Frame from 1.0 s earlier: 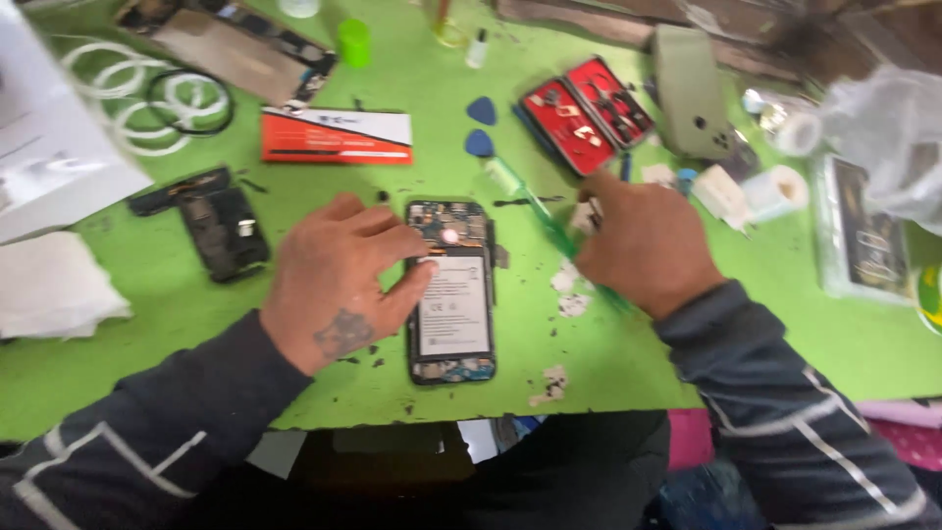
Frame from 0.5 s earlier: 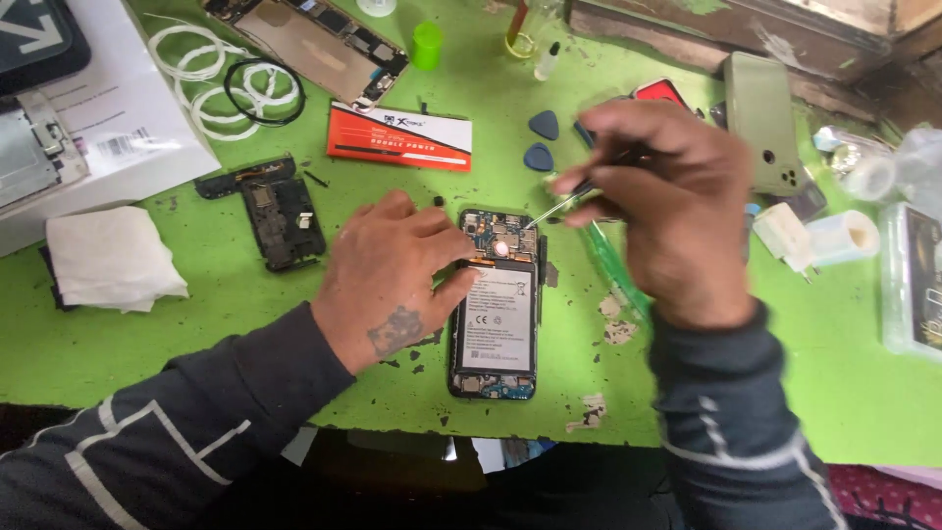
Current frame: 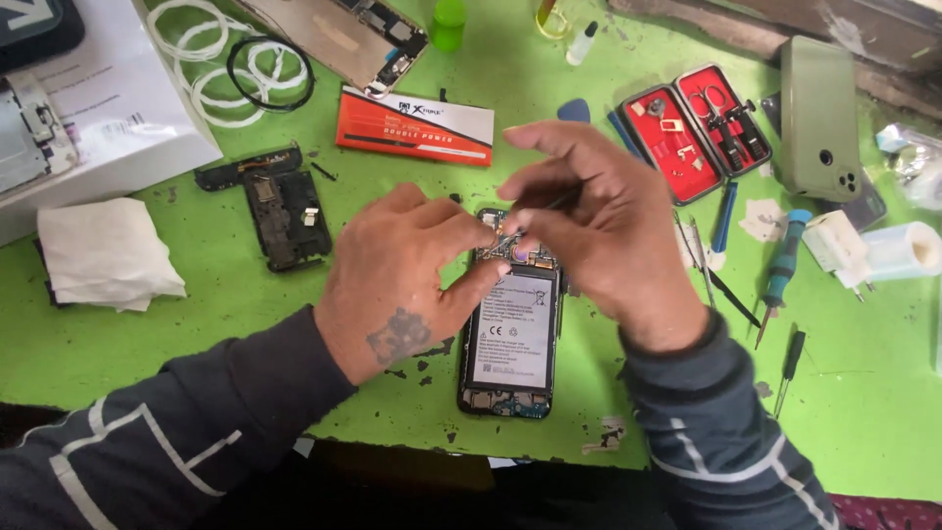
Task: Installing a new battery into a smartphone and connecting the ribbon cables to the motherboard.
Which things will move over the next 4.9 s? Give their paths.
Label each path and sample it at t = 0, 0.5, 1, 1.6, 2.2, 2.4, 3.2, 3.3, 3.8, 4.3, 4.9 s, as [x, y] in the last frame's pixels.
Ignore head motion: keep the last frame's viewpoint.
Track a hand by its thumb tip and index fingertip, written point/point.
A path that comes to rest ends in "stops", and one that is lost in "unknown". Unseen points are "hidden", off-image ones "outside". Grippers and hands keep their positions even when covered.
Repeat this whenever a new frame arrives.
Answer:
small black-handled screwdriver: [533, 221] [527, 198] [547, 220] [549, 220] [544, 221] [540, 223] [558, 208] [560, 208] [542, 222] [550, 213] [544, 219]
left hand: [505, 262]/[490, 236] [503, 240]/[469, 249] [497, 268]/[491, 262] [494, 266]/[485, 268] [496, 266]/[487, 262] [486, 257]/[484, 259] [490, 267]/[494, 247] [488, 266]/[492, 251] [492, 261]/[483, 255] [488, 262]/[502, 248] [487, 264]/[484, 256]
right hand: [518, 216]/[509, 145] [524, 199]/[524, 158] [559, 207]/[561, 172] [558, 204]/[561, 169] [554, 206]/[555, 173] [551, 209]/[553, 173] [565, 194]/[571, 158] [570, 195]/[575, 160] [548, 209]/[548, 175] [557, 200]/[560, 166] [550, 205]/[556, 169]

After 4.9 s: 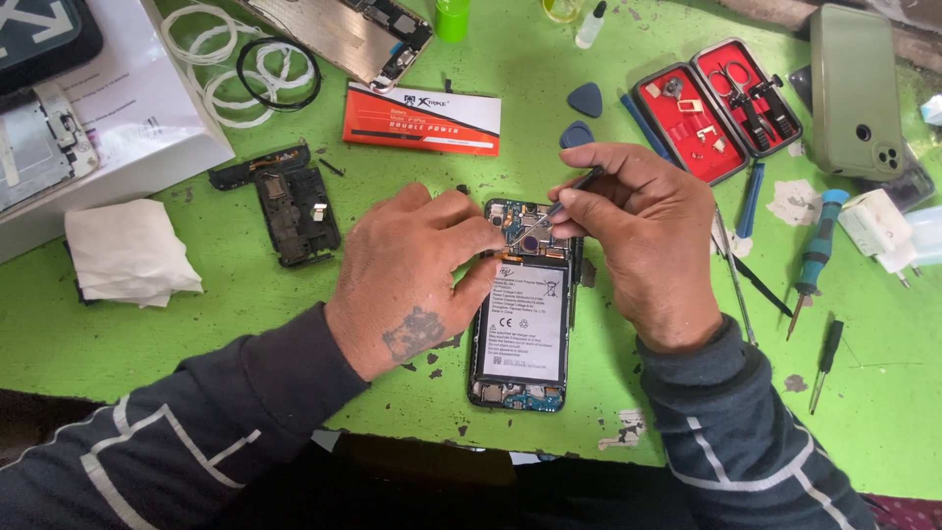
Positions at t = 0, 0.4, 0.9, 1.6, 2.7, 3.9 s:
small black-handled screwdriver: [556, 208] [547, 214] [571, 195] stops
left hand: [497, 256]/[494, 247] [499, 256]/[495, 246] [499, 262]/[507, 249] [497, 266]/[498, 257] [515, 281]/[504, 247] [504, 280]/[495, 248]
right hand: [561, 193]/[567, 155] [554, 196]/[554, 166] [583, 177]/[588, 146] [580, 179]/[583, 144] stops

